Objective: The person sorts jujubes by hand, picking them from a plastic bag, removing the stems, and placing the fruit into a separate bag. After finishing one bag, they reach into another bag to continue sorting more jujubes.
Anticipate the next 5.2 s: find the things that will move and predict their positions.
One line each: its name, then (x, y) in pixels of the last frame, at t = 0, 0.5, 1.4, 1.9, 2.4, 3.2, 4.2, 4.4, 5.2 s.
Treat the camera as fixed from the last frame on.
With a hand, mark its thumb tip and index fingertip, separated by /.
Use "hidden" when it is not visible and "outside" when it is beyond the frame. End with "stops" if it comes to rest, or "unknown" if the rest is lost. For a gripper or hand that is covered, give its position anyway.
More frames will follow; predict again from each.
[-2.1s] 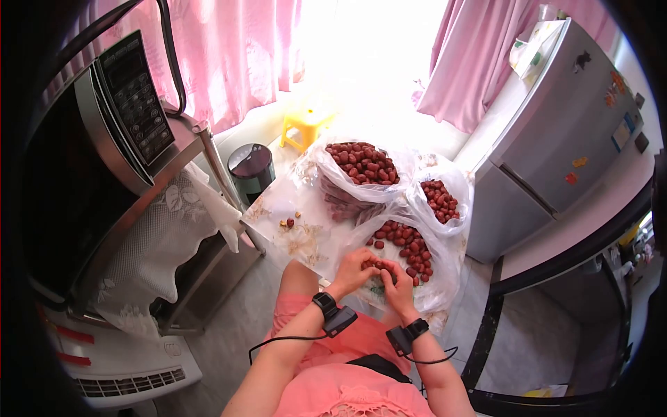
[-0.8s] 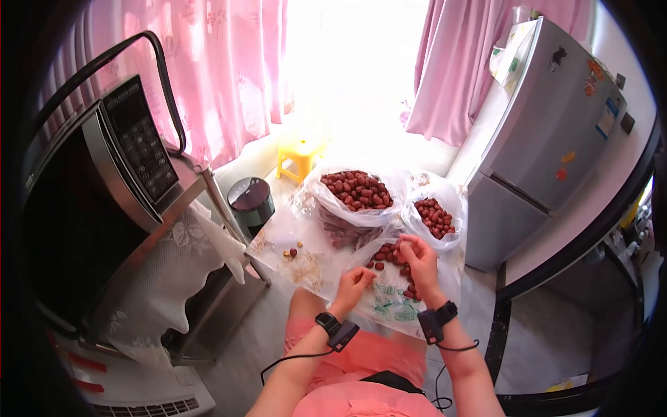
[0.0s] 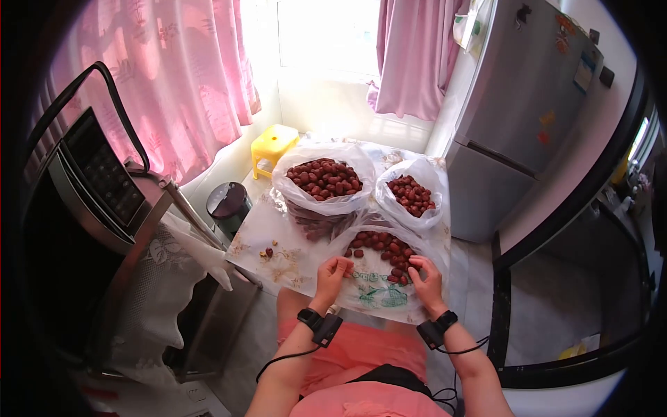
clear plastic bag with green print holding jujubes: (382, 265) (382, 265) (382, 265) (382, 265) (382, 265) (381, 263) (373, 263) (372, 264) (378, 246)
left hand: (344, 258)/(352, 264) (337, 256)/(347, 262) (327, 255)/(340, 257) (328, 256)/(339, 247) (329, 256)/(340, 251) (328, 249)/(329, 245) (288, 264)/(288, 255) (291, 275)/(285, 263) (351, 265)/(347, 233)
right hand: (410, 268)/(411, 261) (409, 270)/(414, 259) (410, 270)/(413, 260) (406, 271)/(410, 261) (406, 270)/(408, 262) (434, 286)/(445, 270) (443, 306)/(437, 293) (432, 314)/(430, 300) (415, 265)/(422, 225)

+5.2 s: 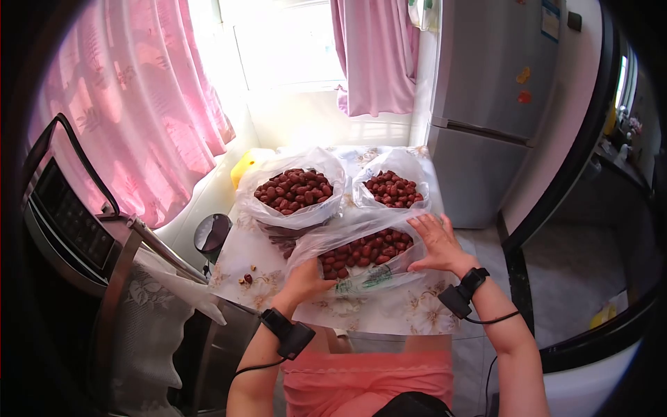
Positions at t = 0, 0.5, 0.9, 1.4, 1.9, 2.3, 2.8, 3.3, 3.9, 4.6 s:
left hand: (335, 280)/(325, 245) (332, 241)/(328, 217) (355, 278)/(347, 233) (358, 286)/(361, 263) (357, 286)/(356, 271) (371, 284)/(374, 274) (348, 278)/(352, 276) (327, 273)/(347, 269) (345, 281)/(350, 277) (287, 207)/(273, 197)
right hand: (410, 267)/(408, 221) (397, 290)/(405, 282) (394, 287)/(396, 245) (382, 290)/(387, 255) (384, 285)/(390, 256) (387, 282)/(391, 256) unknown

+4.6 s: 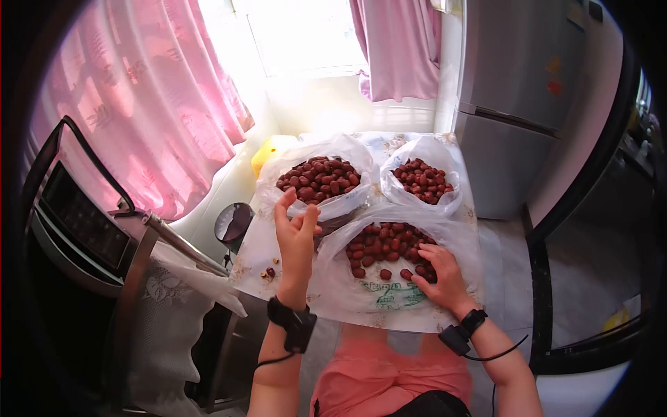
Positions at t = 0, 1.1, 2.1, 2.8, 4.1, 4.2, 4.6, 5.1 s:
red jujube: (406, 274) (406, 274) (406, 274) (406, 274) (416, 270) (416, 269) (403, 282) (396, 286)
left hand: (312, 201)/(297, 189) (381, 288)/(382, 281) (382, 281)/(382, 270) (384, 284)/(386, 279) (382, 285)/(385, 281) (382, 284)/(385, 280) (393, 291)/(390, 277) (388, 289)/(388, 282)
right hand: (416, 277)/(422, 253) (417, 277)/(421, 253) (407, 260)/(409, 251) (420, 279)/(418, 272) (412, 277)/(414, 266) (412, 277)/(414, 267) (406, 287)/(407, 277) (403, 291)/(403, 280)

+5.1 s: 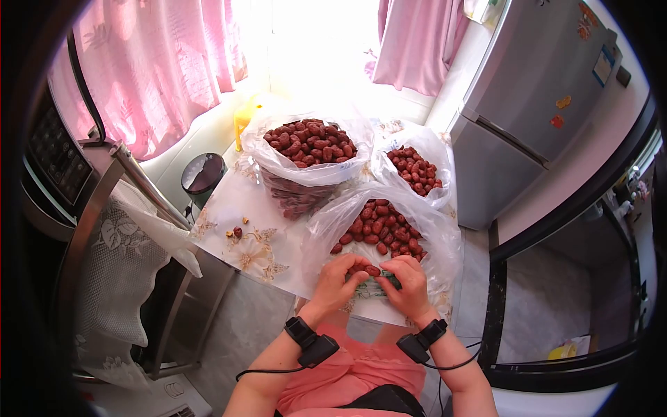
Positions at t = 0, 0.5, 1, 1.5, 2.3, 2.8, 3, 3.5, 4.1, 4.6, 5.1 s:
left hand: (364, 273)/(365, 265) (357, 269)/(361, 265) (358, 272)/(361, 268) (365, 272)/(368, 259) (333, 202)/(320, 176) (370, 266)/(375, 255) (368, 268)/(372, 260) stops
right hand: (380, 277)/(383, 266) (380, 277)/(384, 265) (381, 277)/(385, 265) (384, 274)/(388, 266) (387, 273)/(392, 261) (405, 260)/(410, 248) (399, 264)/(405, 252) (395, 263)/(399, 250) (400, 260)/(401, 248) (396, 263)/(404, 256) (391, 266)/(402, 262)

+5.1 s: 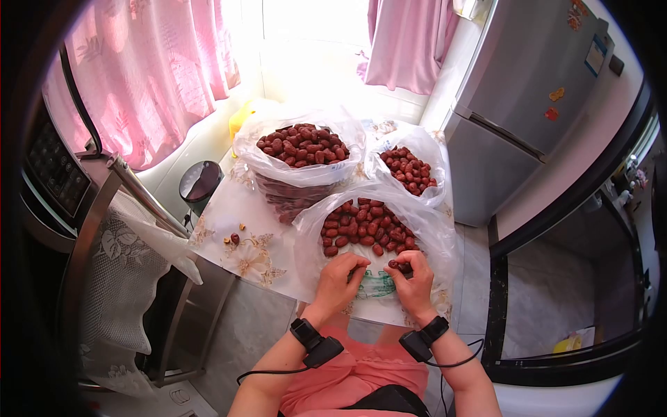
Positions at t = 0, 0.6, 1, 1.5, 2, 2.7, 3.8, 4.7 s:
red jujube: (394, 264) (394, 263) (396, 260) (436, 200) hidden hidden hidden hidden
right hand: (387, 267)/(398, 262) (388, 266)/(397, 261) (392, 264)/(398, 255) (429, 206)/(441, 196) (408, 261)/(406, 255) (395, 277)/(400, 265) (397, 275)/(403, 261) (399, 273)/(405, 260)

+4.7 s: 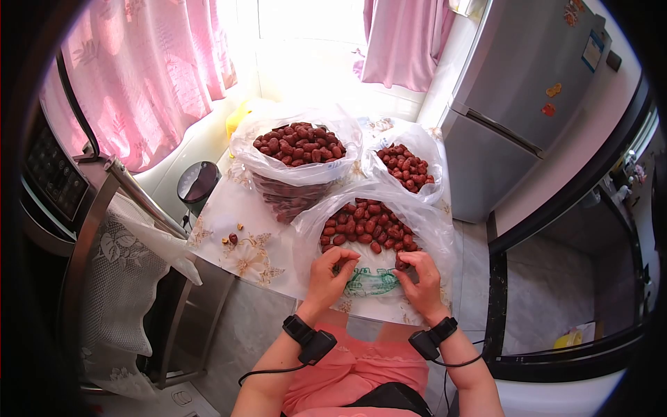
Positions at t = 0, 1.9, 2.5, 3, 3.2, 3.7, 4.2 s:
red jujube: (400, 265) (400, 266) (400, 265) (402, 264) (403, 264) (432, 233) hidden

